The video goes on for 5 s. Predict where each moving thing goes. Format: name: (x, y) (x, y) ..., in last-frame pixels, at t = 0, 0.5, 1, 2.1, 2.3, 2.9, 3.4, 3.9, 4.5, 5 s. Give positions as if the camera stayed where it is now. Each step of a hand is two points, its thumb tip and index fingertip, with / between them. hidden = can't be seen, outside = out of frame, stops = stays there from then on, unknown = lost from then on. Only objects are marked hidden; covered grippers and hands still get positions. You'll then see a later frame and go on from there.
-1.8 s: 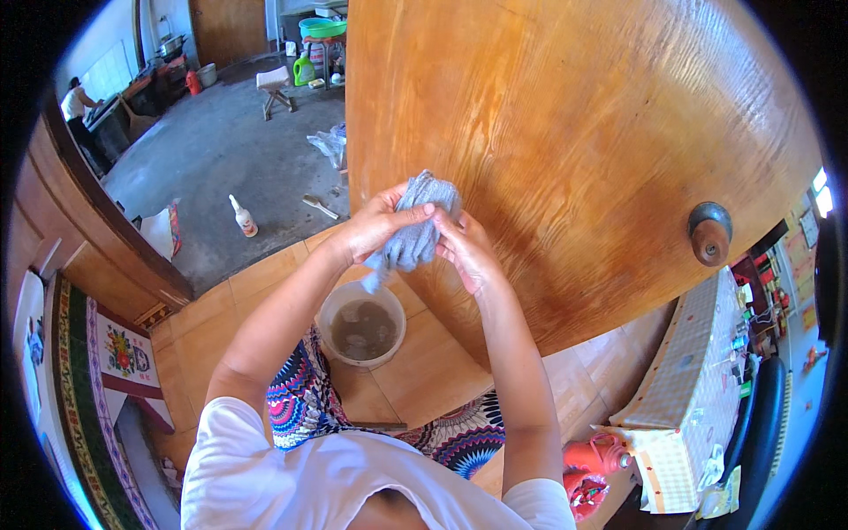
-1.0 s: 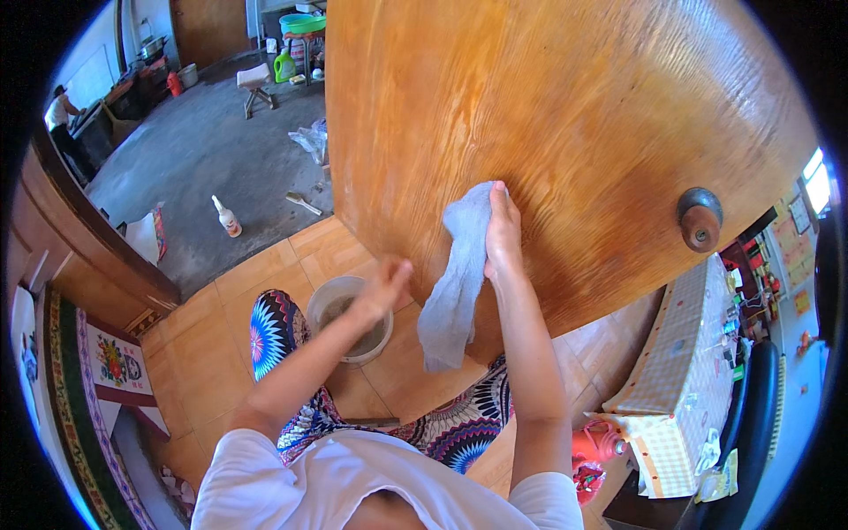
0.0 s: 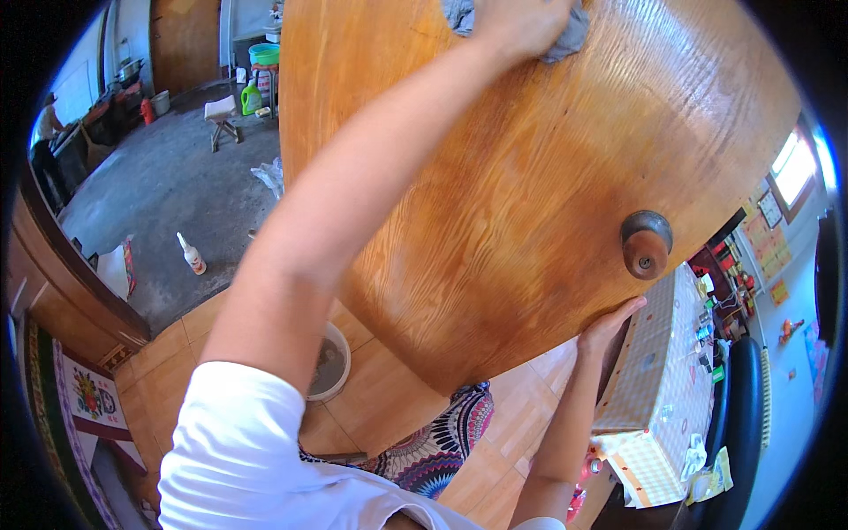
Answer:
grey-blue cleaning cloth: (530, 24) (457, 209) (545, 96) (406, 150) outside (415, 103) (383, 147) outside (368, 191) (363, 107)
left hand: outside (497, 232)/(494, 205) (576, 157)/(576, 108) (441, 154)/(430, 126) outside (447, 113)/(434, 84) (418, 167)/(398, 139) outside (383, 168)/(369, 162) (376, 111)/(366, 98)
right hand: (640, 301)/(630, 277) (630, 302)/(619, 279) (629, 307)/(618, 286) (633, 309)/(625, 288) (630, 308)/(622, 288) (632, 309)/(627, 288) (639, 315)/(634, 295) (635, 311)/(633, 293) (638, 308)/(634, 285) (642, 321)/(638, 298)

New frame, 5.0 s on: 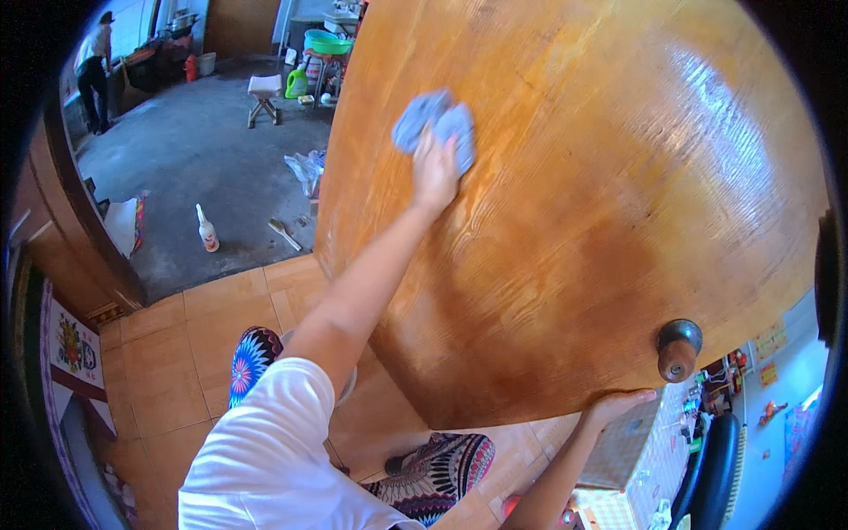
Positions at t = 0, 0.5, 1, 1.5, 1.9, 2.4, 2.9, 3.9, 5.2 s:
grey-blue cleaning cloth: (435, 129) (484, 70) (470, 259) (760, 184) (504, 316) (694, 198) (556, 319) (591, 273) (526, 322)
left hand: (448, 137)/(438, 120) (526, 79)/(514, 60) (486, 297)/(490, 264) (746, 196)/(753, 156) (494, 346)/(512, 339) (689, 230)/(711, 195) (549, 344)/(566, 334) (581, 322)/(612, 306) (524, 340)/(530, 337)
right hand: (651, 393)/(648, 369) (647, 391)/(644, 370) (639, 382)/(632, 363) (636, 382)/(622, 357) (635, 377)/(611, 349) (637, 380)/(617, 351) (637, 368)/(615, 343) (585, 389)/(568, 364) (574, 380)/(568, 360)

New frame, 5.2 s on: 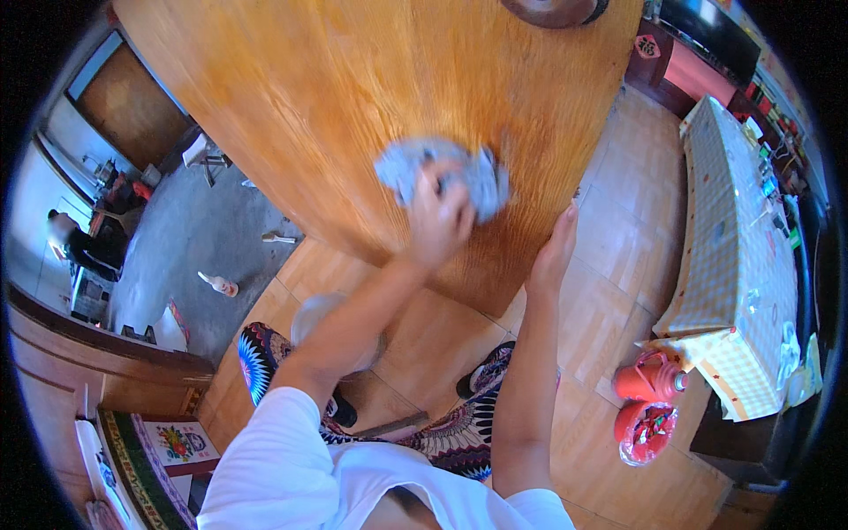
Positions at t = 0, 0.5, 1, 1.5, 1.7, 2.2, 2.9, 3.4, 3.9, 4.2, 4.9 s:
grey-blue cleaning cloth: (443, 172) (452, 235) (509, 115) (523, 60) (510, 189) (543, 77) (534, 66) (499, 218) (471, 229) (525, 119) (572, 230)
left hand: (461, 194)/(458, 187) (467, 257)/(478, 250) (543, 164)/(536, 157) (569, 133)/(565, 120) (534, 226)/(536, 221) (578, 150)/(578, 133) (571, 121)/(576, 112) (511, 247)/(518, 241) (481, 254)/(488, 251) (560, 181)/(569, 168) (563, 259)/(584, 233)
right hand: (572, 208)/(557, 187) (568, 209)/(556, 189) (601, 237)/(561, 198) (604, 241)/(554, 199) (606, 242)/(554, 201) (612, 247)/(556, 199) (607, 241)/(555, 199) (609, 241)/(552, 203) (601, 235)/(548, 204) (600, 236)/(549, 201) (558, 249)/(570, 228)

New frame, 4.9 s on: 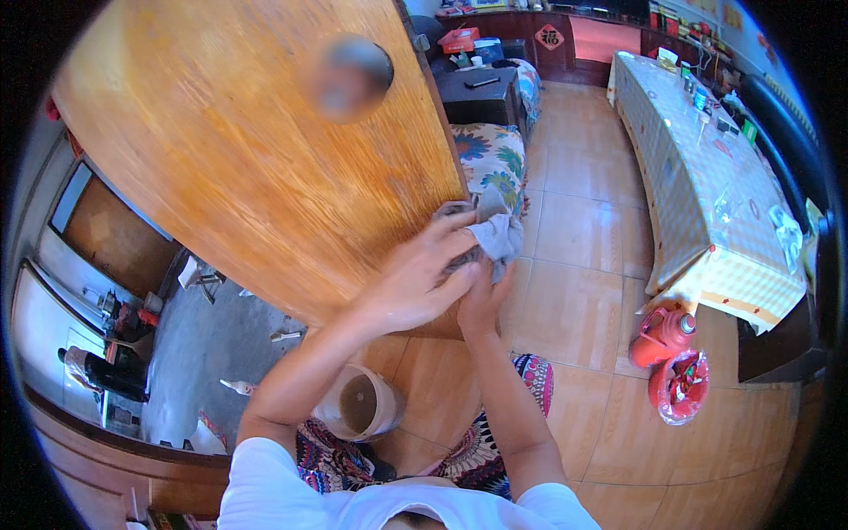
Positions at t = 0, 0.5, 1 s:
grey-blue cleaning cloth: (485, 236) (437, 88) (494, 278)
left hand: (466, 261)/(477, 234) (381, 61)/(366, 65) (379, 39)/(370, 70)
right hand: (489, 257)/(500, 236) (447, 98)/(476, 69) (492, 276)/(500, 261)

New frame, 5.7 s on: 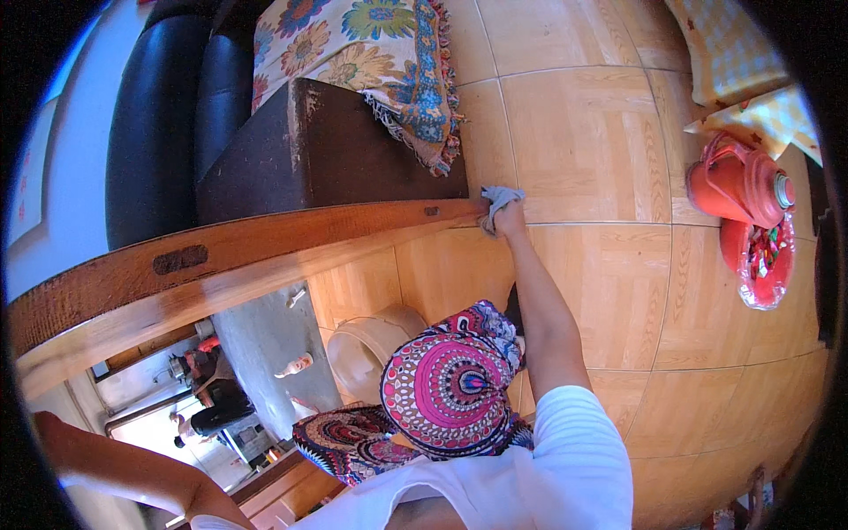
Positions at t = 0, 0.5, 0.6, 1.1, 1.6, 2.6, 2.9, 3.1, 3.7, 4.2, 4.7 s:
grey-blue cleaning cloth: (500, 205) (438, 213) (354, 229) (492, 216) hidden (233, 273) hidden (335, 195) (269, 197) (57, 258) (262, 290)
right hand: (492, 201)/(492, 189) (426, 234)/(425, 202) (366, 264)/(358, 217) (464, 207)/(464, 184) unknown

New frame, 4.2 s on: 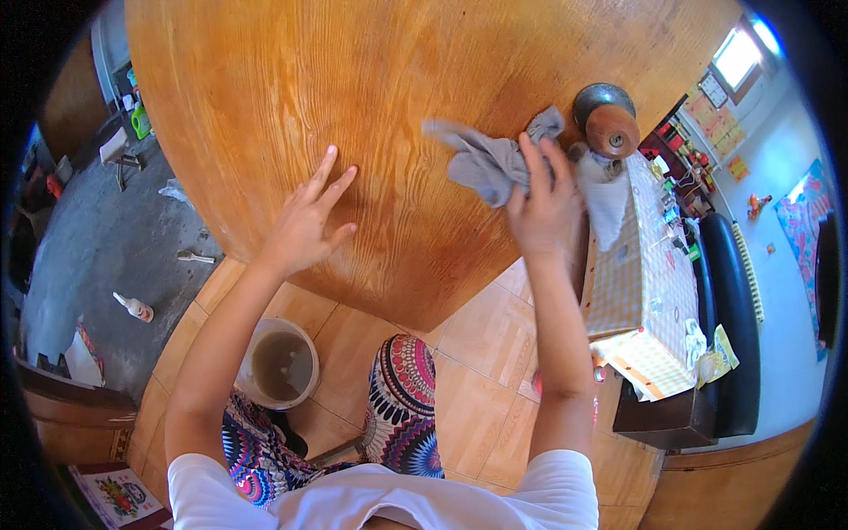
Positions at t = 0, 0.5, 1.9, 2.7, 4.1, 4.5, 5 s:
grey-blue cleaning cloth: (527, 166) (512, 247) (502, 225) (547, 212) (404, 218) (446, 152) (334, 267)
left hand: (346, 225)/(352, 169) (287, 277)/(282, 251) (291, 299)/(293, 294) (290, 307)/(292, 301) (292, 314)/(294, 310) (296, 324)/(297, 320) (295, 327)/(295, 322)
right hand: (493, 191)/(503, 168) (490, 231)/(498, 230) (475, 230)/(467, 216) (531, 216)/(523, 188) (400, 222)/(393, 207) (455, 164)/(449, 146) (329, 262)/(320, 256)

